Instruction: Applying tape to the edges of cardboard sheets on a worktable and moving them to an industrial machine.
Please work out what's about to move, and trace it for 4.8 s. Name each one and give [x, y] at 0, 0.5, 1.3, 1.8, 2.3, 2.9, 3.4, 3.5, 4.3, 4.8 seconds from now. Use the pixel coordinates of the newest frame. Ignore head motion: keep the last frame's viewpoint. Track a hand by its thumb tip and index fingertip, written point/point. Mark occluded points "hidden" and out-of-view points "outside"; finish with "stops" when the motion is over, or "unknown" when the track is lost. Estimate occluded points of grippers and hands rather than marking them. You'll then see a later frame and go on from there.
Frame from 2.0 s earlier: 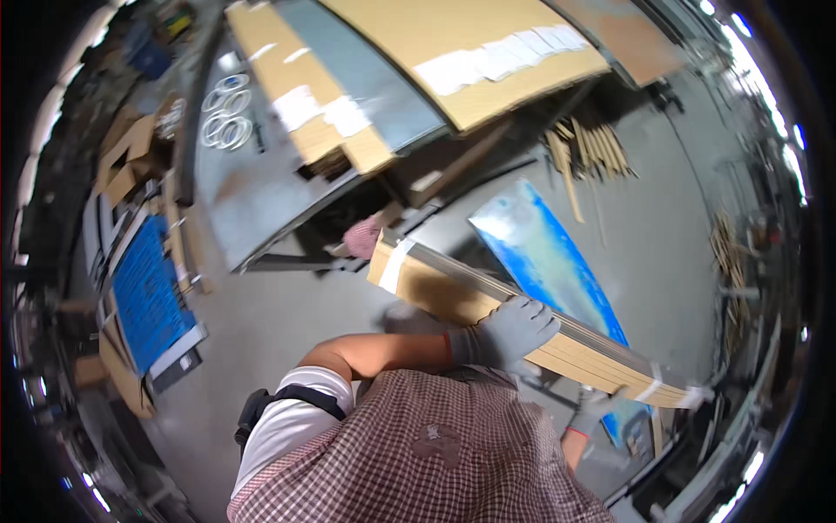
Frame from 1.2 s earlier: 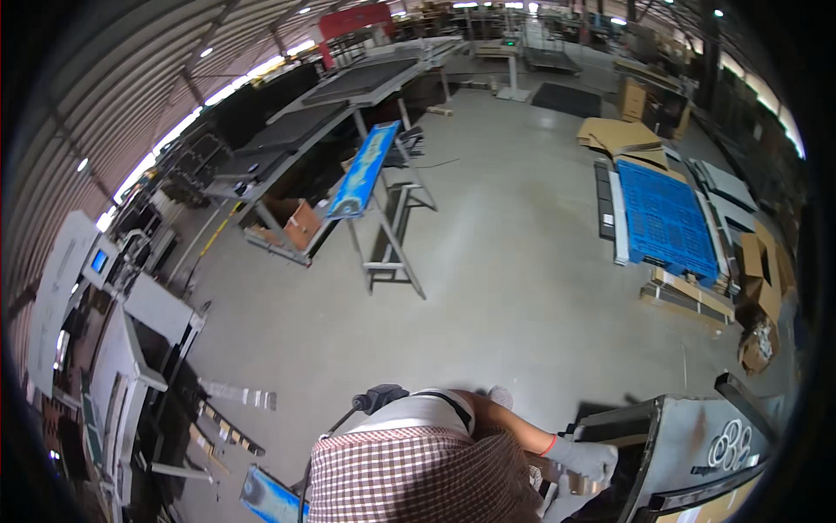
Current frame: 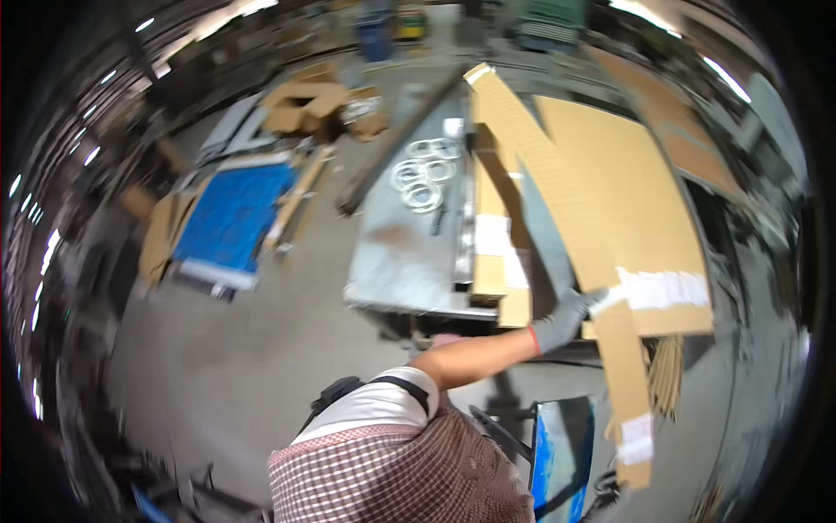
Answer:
bundle of cardboard strips: [585, 255] [530, 171] [569, 210] stops
bundle of cardboard strips: hidden [572, 198] [576, 209] [585, 217] [588, 265] [587, 282] [582, 304] [589, 300] [589, 337] [578, 368]
roll of white tape: hidden [521, 366] [619, 416] [583, 356] [607, 418] [617, 381] [541, 390] [556, 395] [611, 421] [602, 388]
left hand: [599, 287]/[601, 280] [548, 191]/[536, 175] [581, 304]/[560, 298] [581, 298]/[560, 301] [579, 371]/[563, 369] [557, 385]/[559, 371] [532, 385]/[539, 377] [557, 401]/[573, 390] [586, 394]/[584, 361] [552, 402]/[557, 399]
right hand: [623, 476]/[623, 469] [541, 337]/[535, 344] [598, 404]/[605, 401] [605, 332]/[593, 337] [585, 401]/[580, 392] [612, 390]/[604, 381] [576, 399]/[610, 374] [571, 404]/[607, 378] [609, 423]/[605, 422] [585, 380]/[576, 374]

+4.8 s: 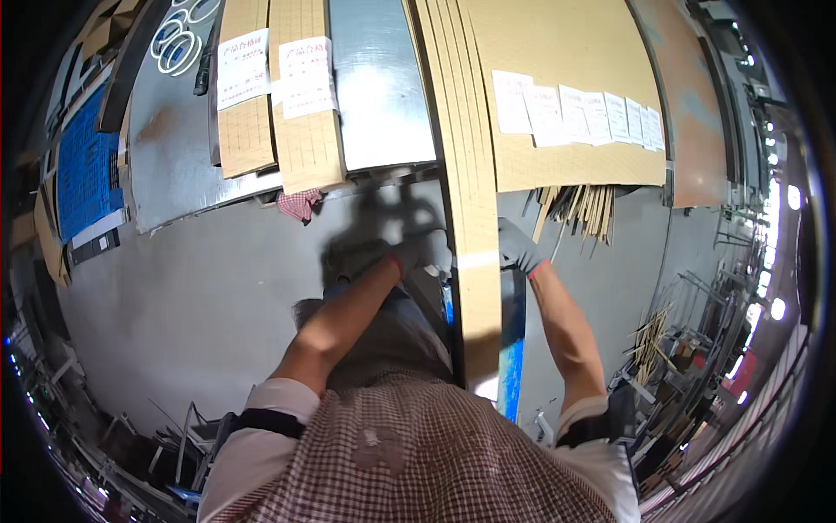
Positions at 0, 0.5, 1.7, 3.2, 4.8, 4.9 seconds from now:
bundle of cardboard strips: [474, 222] [498, 256] [493, 359] [502, 371] [391, 10] [403, 13]
roll of white tape: [507, 256] [528, 270] [520, 277] [414, 267] [549, 342] [547, 347]
left hand: [442, 270]/[449, 264] [503, 272]/[508, 263] [483, 315]/[467, 252] [422, 277]/[429, 276] [429, 145]/[420, 129] [426, 181]/[419, 164]
right hand: [482, 245]/[470, 235] [518, 283]/[530, 258] [508, 284]/[503, 276] [468, 279]/[506, 243] [546, 337]/[547, 332] [544, 340]/[547, 336]

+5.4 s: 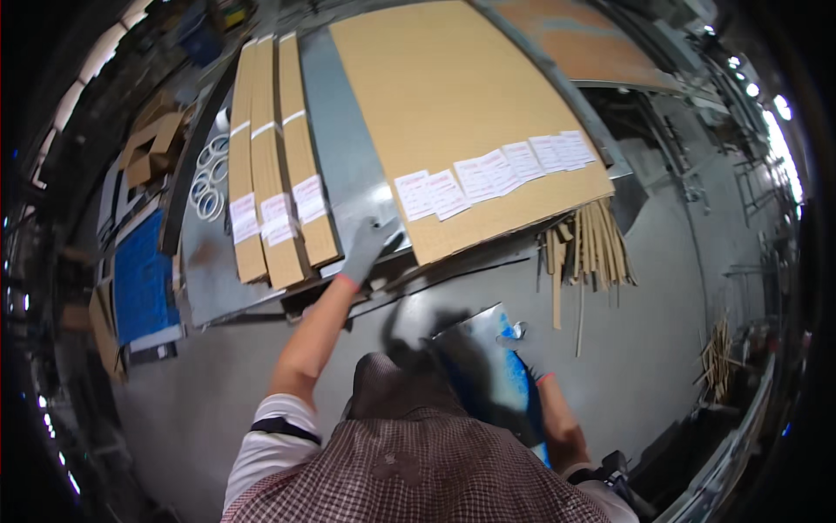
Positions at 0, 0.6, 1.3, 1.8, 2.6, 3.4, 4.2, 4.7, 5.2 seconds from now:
bundle of cardboard strips: [375, 111] [381, 123] [396, 172] [419, 195] [416, 195] [403, 169] [403, 169] [403, 169] hidden
roll of white tape: [513, 333] [468, 189] [464, 315] [475, 303] [488, 288] [413, 227] [428, 382] [437, 482] hidden
left hand: [398, 225]/[385, 228] [419, 217]/[404, 223] [452, 330]/[437, 287] [449, 306]/[454, 296] [469, 304]/[469, 282] [355, 399]/[354, 392] outside outside [541, 518]/[550, 506]
right hand: [501, 341]/[514, 338] [455, 211]/[451, 208] [473, 326]/[449, 310] [485, 280]/[482, 274] [480, 290]/[480, 283] [427, 202]/[428, 192] outside outside outside

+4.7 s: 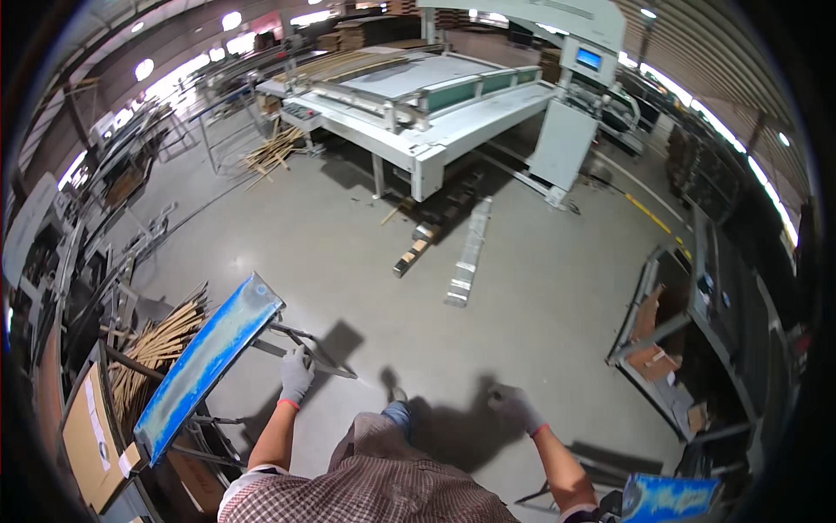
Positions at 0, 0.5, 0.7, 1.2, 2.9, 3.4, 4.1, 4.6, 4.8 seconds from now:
left hand: [313, 364]/[303, 346] [306, 301]/[300, 298] [339, 266]/[341, 265] [274, 241]/[275, 243] [290, 178]/[289, 182] [237, 192]/[236, 196] [257, 138]/[258, 142] [230, 146]/[229, 148] [237, 125]/[237, 127]
right hand: [489, 403]/[491, 395] [376, 285]/[375, 284] [343, 233]/[341, 232] [323, 101]/[323, 103] [459, 136]/[466, 133] [333, 80]/[333, 79] [257, 103]/[257, 105] [271, 81]/[279, 80] [276, 88]/[284, 85]

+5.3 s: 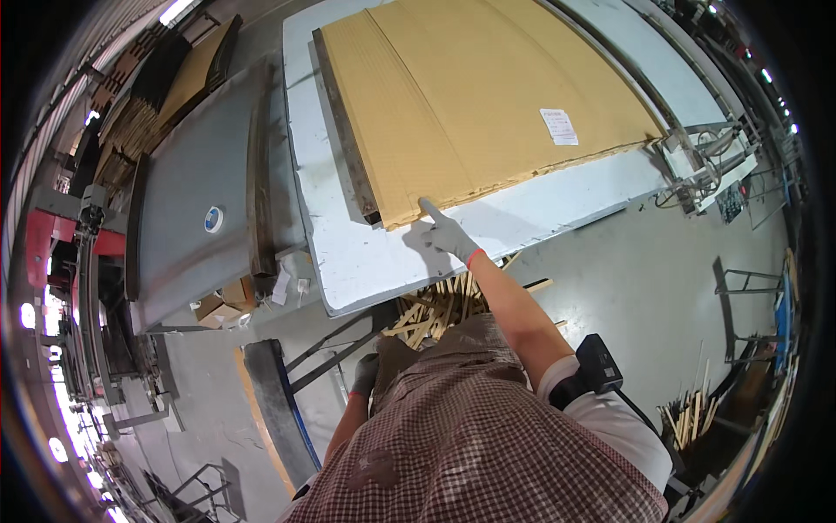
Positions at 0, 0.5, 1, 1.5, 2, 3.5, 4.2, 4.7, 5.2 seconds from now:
roll of white tape with blue core: [214, 220] [214, 220] [214, 220] [214, 220] [214, 220] [214, 220] [220, 206] [138, 305] hidden
left hand: [383, 362]/[381, 357] [408, 407]/[403, 406] [485, 371]/[474, 372] [482, 381]/[476, 381] [502, 342]/[494, 346] [280, 366]/[254, 357] [224, 408]/[205, 400] [144, 378]/[144, 380] [152, 249]/[149, 241]
right hand: [425, 234]/[423, 202] [475, 221]/[476, 211] [529, 205]/[524, 182] [564, 190]/[566, 168] [602, 163]/[589, 160] [455, 133]/[447, 123] [243, 208]/[233, 198] [153, 313]/[152, 314] [204, 246]/[211, 231]

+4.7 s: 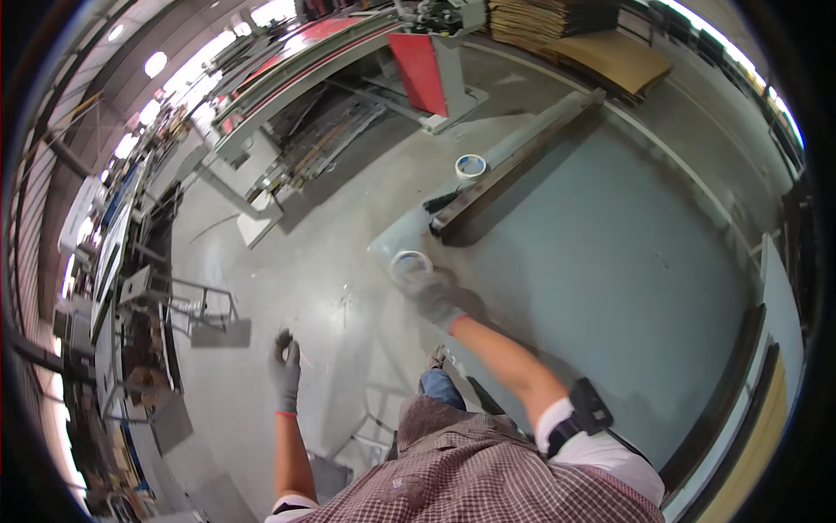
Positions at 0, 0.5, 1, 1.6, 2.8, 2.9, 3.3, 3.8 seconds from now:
long dark metal bar: [725, 399] [725, 399] [705, 478] outside hidden hidden hidden hidden
long dark metal bar: [519, 160] [530, 166] [616, 356] outside hidden hidden hidden hidden
left hand: [292, 341]/[285, 332] [498, 213]/[500, 191] [597, 408]/[597, 383] outside unknown
right hand: [408, 290]/[402, 283] [590, 395]/[609, 390] [622, 508]/[633, 506] outside unknown

